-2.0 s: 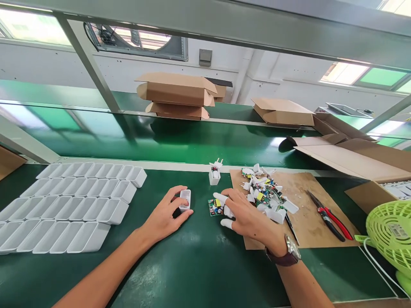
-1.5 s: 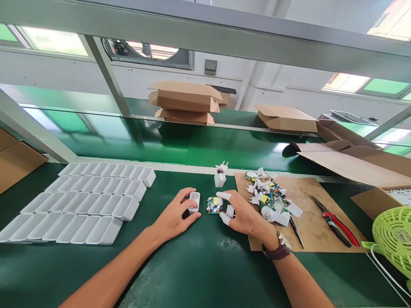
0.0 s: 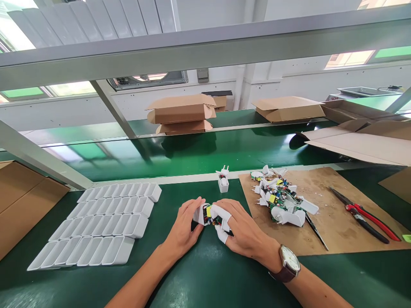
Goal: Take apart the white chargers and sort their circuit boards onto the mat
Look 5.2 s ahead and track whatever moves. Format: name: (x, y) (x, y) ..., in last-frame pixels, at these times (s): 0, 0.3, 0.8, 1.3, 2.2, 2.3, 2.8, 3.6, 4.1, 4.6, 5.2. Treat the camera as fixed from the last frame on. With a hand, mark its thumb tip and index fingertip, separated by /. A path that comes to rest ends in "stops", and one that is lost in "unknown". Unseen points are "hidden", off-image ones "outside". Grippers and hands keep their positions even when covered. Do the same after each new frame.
white charger shell: (200, 214) (201, 214) (202, 215) (201, 214) (202, 216) (204, 217) (203, 218) (209, 217) stops
circuit board with white plug: (211, 214) (211, 213) (212, 215) (211, 214) (211, 216) (212, 222) (202, 218) stops
left hand: (198, 220)/(202, 200) (198, 219)/(203, 201) (200, 219)/(204, 201) (200, 219)/(204, 201) (202, 221)/(204, 201) (204, 223)/(206, 202) (203, 220)/(194, 195) (203, 225)/(188, 194) (198, 218)/(194, 198) stops
right hand: (224, 222)/(210, 209) (225, 221)/(210, 210) (225, 222)/(209, 209) (226, 222)/(211, 210) (224, 224)/(209, 213) (222, 226)/(208, 215) (216, 228)/(203, 218) (217, 222)/(208, 222) (215, 224)/(207, 218) stops

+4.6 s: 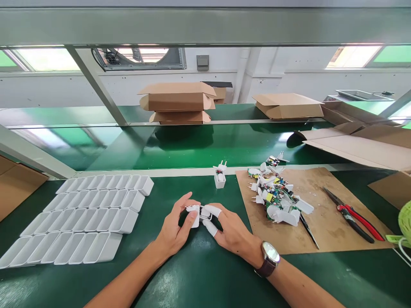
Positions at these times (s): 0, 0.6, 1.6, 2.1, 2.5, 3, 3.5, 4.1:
circuit board with white plug: (199, 212) (198, 213) (206, 200) (203, 204) (205, 204) (202, 211) (201, 209) (205, 201)
left hand: (192, 212)/(190, 194) (192, 213)/(192, 195) (207, 228)/(195, 197) (206, 230)/(192, 199) (206, 229)/(194, 199) (211, 234)/(188, 190) (210, 232)/(185, 188) (201, 222)/(192, 198)
right hand: (209, 220)/(202, 211) (210, 220)/(203, 212) (210, 209)/(205, 206) (208, 211)/(201, 209) (207, 211)/(200, 211) (212, 218)/(202, 211) (213, 217)/(202, 215) (209, 207)/(201, 207)

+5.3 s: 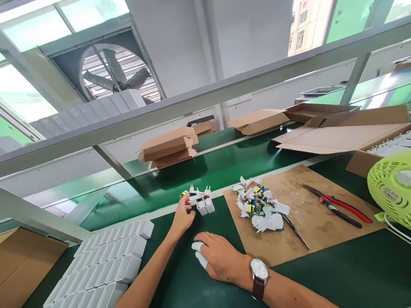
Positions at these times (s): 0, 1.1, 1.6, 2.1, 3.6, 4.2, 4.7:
white charger shell: (147, 228) (146, 230) (183, 229) (190, 235) (191, 241) stops
circuit board with white plug: (187, 196) (184, 264) (195, 247) (194, 240) (167, 236) stops
left hand: (194, 210)/(189, 195) (149, 229)/(148, 225) (176, 231)/(175, 236) (191, 246)/(187, 240) (189, 247)/(182, 226) stops
right hand: (205, 256)/(199, 255) (199, 268)/(193, 244) (209, 245)/(202, 235) (212, 245)/(205, 237) (206, 245)/(190, 232) stops

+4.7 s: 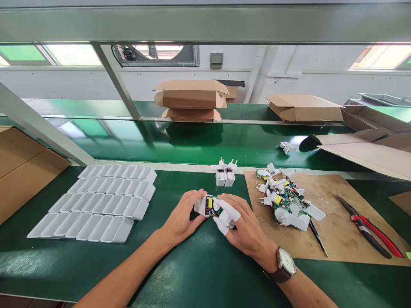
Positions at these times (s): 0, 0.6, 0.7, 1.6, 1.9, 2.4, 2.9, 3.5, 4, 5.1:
white charger shell: (202, 205) (206, 209) (211, 212) (213, 209) (213, 209) (213, 207) (213, 209) (211, 211) (212, 214) (214, 205)
circuit board with white plug: (213, 206) (216, 215) (212, 221) (210, 199) (203, 209) (202, 207) (201, 210) (213, 193) (210, 196) (218, 198)
left hand: (204, 212)/(204, 191) (206, 219)/(207, 195) (206, 224)/(208, 194) (206, 216)/(192, 182) (207, 216)/(196, 183) (206, 214)/(198, 186) (205, 214)/(199, 187) (210, 221)/(201, 194) (213, 223)/(205, 196) (218, 228)/(193, 184)
right hand: (223, 216)/(218, 199) (214, 224)/(216, 202) (214, 227)/(216, 203) (223, 214)/(212, 211) (218, 214)/(211, 202) (216, 216)/(208, 209) (216, 215)/(214, 200) (219, 205)/(211, 203) (215, 210)/(206, 209) (223, 212)/(212, 205)

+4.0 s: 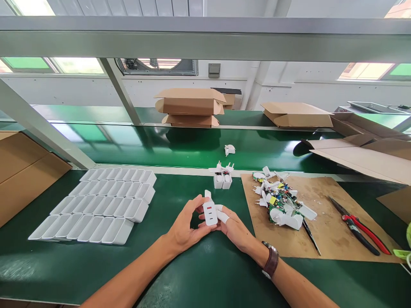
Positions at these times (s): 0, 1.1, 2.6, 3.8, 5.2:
white charger shell: (210, 214) (212, 205) (200, 202) (211, 181) (211, 181)
circuit board with white plug: (208, 196) (215, 198) (207, 195) (211, 170) (211, 170)
white charger shell: (137, 210) (137, 210) (137, 210) hidden (183, 205)
circuit board with white plug: (229, 150) (229, 150) (229, 150) hidden (239, 233)
left hand: (211, 223)/(203, 196) (216, 229)/(192, 185) (201, 206)/(194, 187) unknown
right hand: (213, 210)/(205, 210) (220, 212)/(210, 205) (215, 206)/(211, 198) (212, 223)/(205, 217) (232, 216)/(213, 205)

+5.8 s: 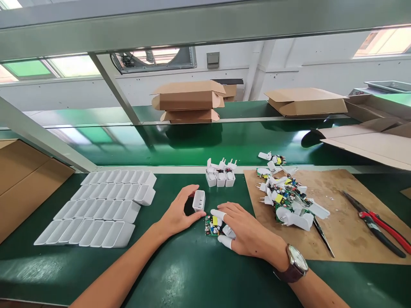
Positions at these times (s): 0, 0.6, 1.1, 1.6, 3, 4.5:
white charger shell: (199, 201) (201, 204) (202, 207) (203, 207) (208, 211) (195, 203)
circuit board with white plug: (215, 225) (213, 204) (213, 212) (217, 212) (226, 220) (235, 219)
circuit board with white plug: (273, 159) (273, 159) (273, 159) (273, 159) (273, 159) (215, 126)
left hand: (201, 210)/(198, 188) (202, 213)/(199, 189) (200, 212)/(203, 194) (203, 213)/(206, 194) (208, 217)/(206, 194) (215, 127)/(209, 128)
right hand: (223, 233)/(214, 222) (227, 214)/(220, 195) (223, 220)/(216, 199) (224, 220)/(218, 198) (222, 221)/(211, 201) (219, 218)/(221, 210)

